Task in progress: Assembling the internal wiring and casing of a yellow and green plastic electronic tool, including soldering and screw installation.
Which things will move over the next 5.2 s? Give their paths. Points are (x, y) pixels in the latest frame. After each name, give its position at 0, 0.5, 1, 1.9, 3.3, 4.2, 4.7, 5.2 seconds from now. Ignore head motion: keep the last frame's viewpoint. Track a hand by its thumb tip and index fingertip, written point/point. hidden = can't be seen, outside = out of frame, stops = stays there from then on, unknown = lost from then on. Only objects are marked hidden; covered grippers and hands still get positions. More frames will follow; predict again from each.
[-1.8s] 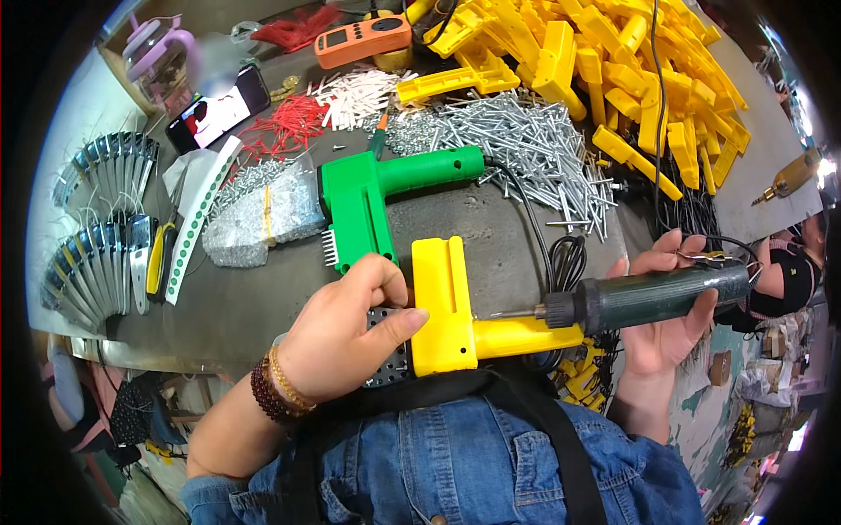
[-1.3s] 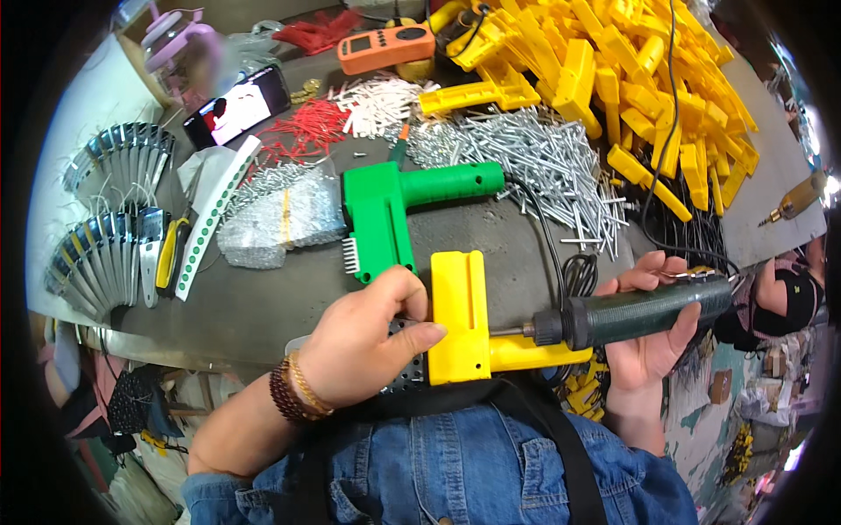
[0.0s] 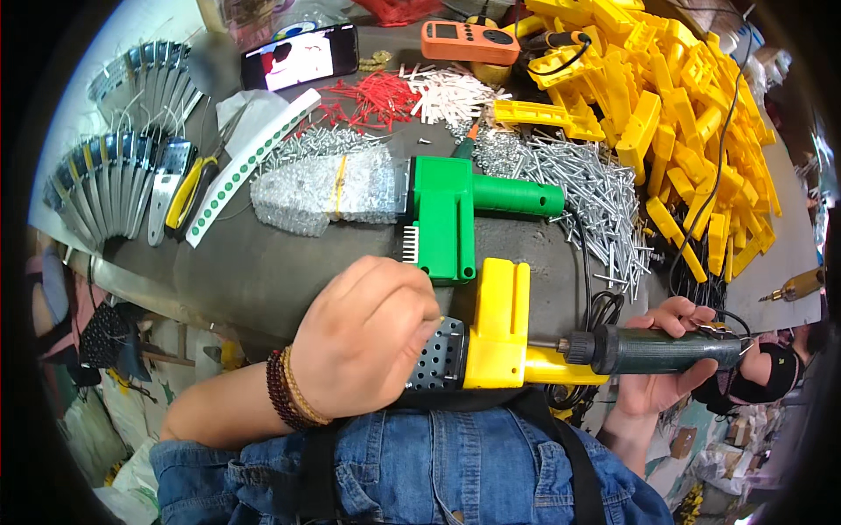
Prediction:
dark electric screwdriver: (653, 350) (646, 354) (647, 352) (653, 353) hidden (734, 285) stops
yellow tool casing with metal heating plate: (493, 346) (496, 345) (495, 345) (503, 343) (439, 335) (439, 335) (441, 330) (445, 326)
white strip of green stickers: (246, 160) (246, 160) (246, 160) (246, 160) (336, 114) (307, 93) stops
left hand: (424, 322)/(425, 313) (437, 341)/(435, 330) (439, 345)/(438, 331) (447, 340)/(454, 333) (266, 148)/(276, 121) (379, 312)/(384, 239) (409, 363)/(425, 294) (394, 353)/(418, 270)
right hand: (712, 374)/(713, 307) (710, 373)/(711, 320) (707, 373)/(708, 320) (703, 381)/(712, 321) (700, 270)/(716, 249) (527, 386)/(544, 375) (469, 425)/(464, 422) (467, 416)/(463, 419)

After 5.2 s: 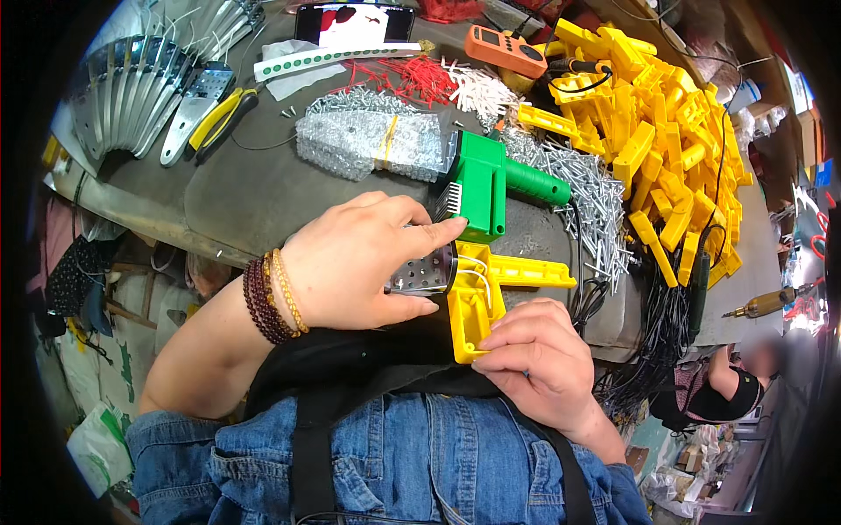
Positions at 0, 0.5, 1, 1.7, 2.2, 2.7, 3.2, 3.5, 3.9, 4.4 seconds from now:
dark electric screwdriver: (698, 289) (698, 289) (698, 289) (698, 289) (700, 290) (748, 315) (644, 121) (599, 48) (597, 78) (652, 50)
yellow tool casing with metal heating plate: (469, 280) (402, 180) (273, 77) stops
green tool with bubble-wrapped plate: (480, 175) (480, 175) (492, 189) (453, 282) (438, 287) (453, 285) (457, 280) (455, 284) (451, 289) (458, 293)
left hand: (415, 302)/(456, 223) (335, 228)/(360, 121) (245, 105)/(232, 55) (449, 126)/(445, 118) (445, 232)/(437, 227) (460, 258)/(447, 243) (445, 285)/(446, 244) (453, 282)/(446, 249) (455, 278)/(449, 252) (450, 282)/(438, 256)
right hand: (482, 369)/(485, 366) (576, 236)/(586, 198) (547, 220)/(558, 183) (553, 327)/(570, 275) (691, 309)/(708, 299) (748, 294)/(755, 286) (709, 174)/(612, 43) (532, 168)/(505, 95) (550, 218)/(503, 133) (706, 202)/(497, 66)

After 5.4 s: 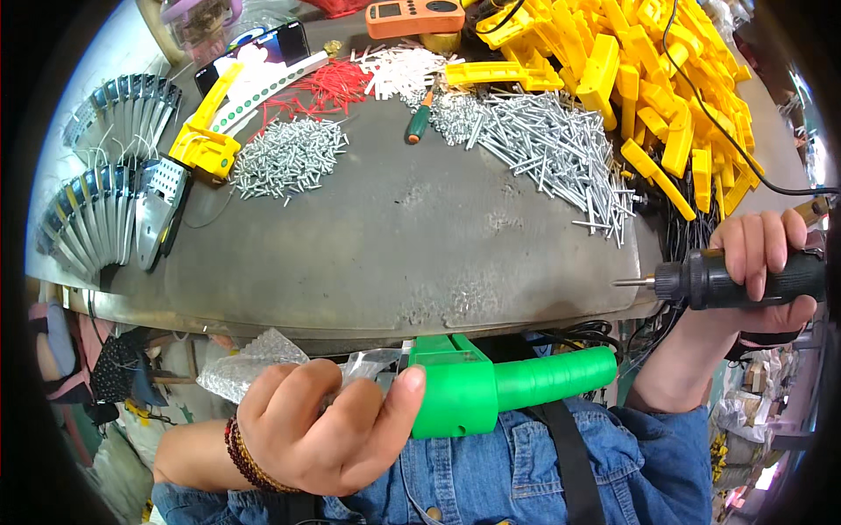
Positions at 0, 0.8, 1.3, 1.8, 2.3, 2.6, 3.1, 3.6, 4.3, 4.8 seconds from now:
dark electric screwdriver: (742, 278) (730, 193) (725, 226) stops
green tool with bubble-wrapped plate: (449, 390) (453, 357) (454, 346) (520, 412) (598, 385) (765, 445) (669, 459) (587, 463) outside outside
left hand: (371, 394)/(414, 371) (394, 382)/(409, 330) (402, 383)/(422, 313) (461, 451)/(476, 381) (472, 354)/(530, 291) (498, 326)/(568, 260) (457, 273)/(506, 251) (476, 267)/(509, 229) (486, 260)/(481, 226) (466, 302)/(485, 261)
right hand: (806, 326)/(798, 223) (723, 204)/(739, 200) (641, 289)/(657, 224) (537, 385)/(546, 354) (586, 413)/(605, 372) (704, 415)/(710, 402) (656, 435)/(651, 435) (579, 443)/(575, 442) outside (585, 433)/(591, 426)

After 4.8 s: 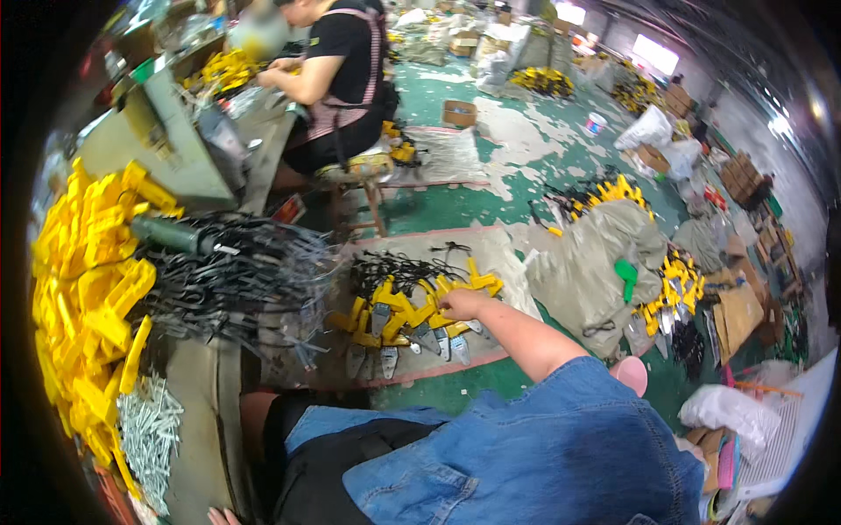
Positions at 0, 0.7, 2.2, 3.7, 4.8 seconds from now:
black power cord with plug: hidden hidden hidden (185, 285) (108, 298)
yellow plastic casing half: (134, 354) (134, 354) (134, 354) (134, 354) (104, 351)

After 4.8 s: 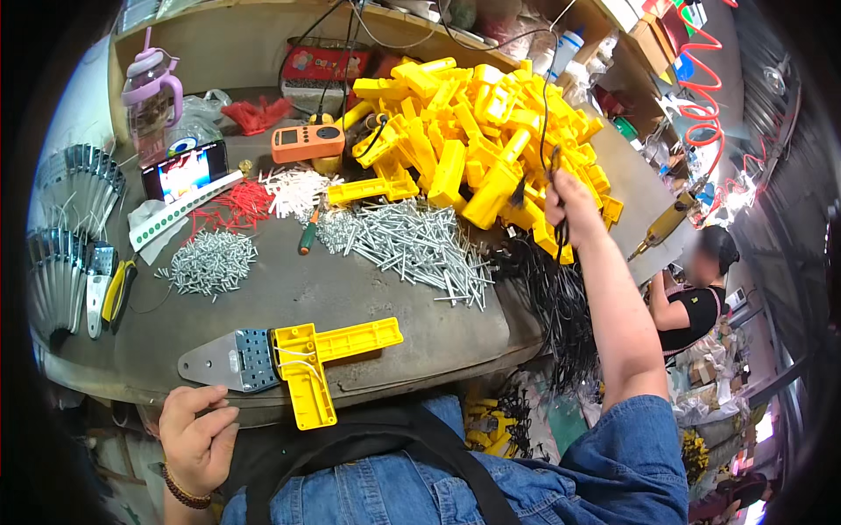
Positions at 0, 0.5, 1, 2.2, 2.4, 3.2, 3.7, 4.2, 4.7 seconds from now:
black power cord with plug: (560, 217) (516, 250) (499, 264) (459, 292) (456, 292) (456, 283) (455, 292) (455, 293) (455, 298)
white insulating sleeve: hidden hidden hidden (271, 279) (279, 315) (359, 356) (332, 375) (334, 381) (337, 385)
yellow plastic casing half: (494, 193) (492, 230) stops
left hand: (230, 424)/(226, 414) (447, 385)/(447, 304) (364, 372)/(357, 368) (262, 280)/(256, 276) (265, 308)/(262, 300) (346, 365)/(341, 342) (337, 377)/(347, 373) (341, 385)/(344, 378) (343, 390)/(337, 380)
right hand: (558, 169)/(546, 179) (581, 89)/(512, 82) (503, 266)/(520, 242) (356, 366)/(342, 354) (353, 363)/(342, 355) (363, 366)/(359, 362) (376, 386)/(373, 382) (376, 388)/(376, 388) (368, 393)/(372, 390)

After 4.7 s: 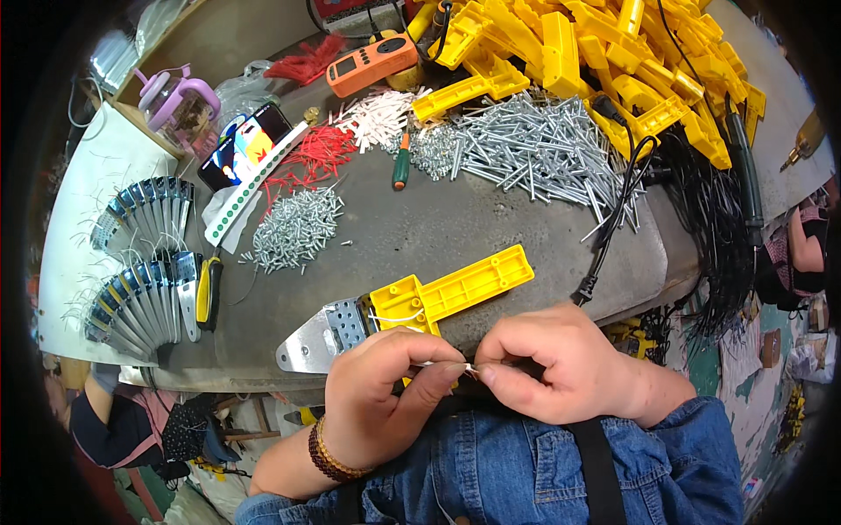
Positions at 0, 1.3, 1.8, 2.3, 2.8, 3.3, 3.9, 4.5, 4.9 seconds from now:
black power cord with plug: (607, 234) (585, 233) (575, 239) (592, 231) (579, 233) (575, 230) (573, 232) (589, 205) (596, 203)
white insulating sleeve: (449, 365) (496, 388) (494, 388) (492, 388) (468, 360) (474, 353) (487, 375) hidden hidden
red insulating sleeve: hidden hidden hidden hidden hidden hidden hidden (313, 177) (349, 192)
left hand: (457, 371)/(449, 358) (485, 403)/(482, 389) (485, 408)/(484, 399) (468, 406)/(478, 392) (406, 352)/(400, 316) (442, 369)/(428, 349) (471, 386)/(457, 370) (304, 187)/(294, 185) (314, 215)/(311, 209)
right hand: (487, 377)/(494, 370) (512, 396)/(491, 351) (496, 424)/(452, 341) (499, 412)/(459, 359) (480, 373)/(480, 369) (482, 358)/(482, 357) (479, 387)/(483, 374) (503, 329)/(493, 351) (502, 332)/(487, 341)

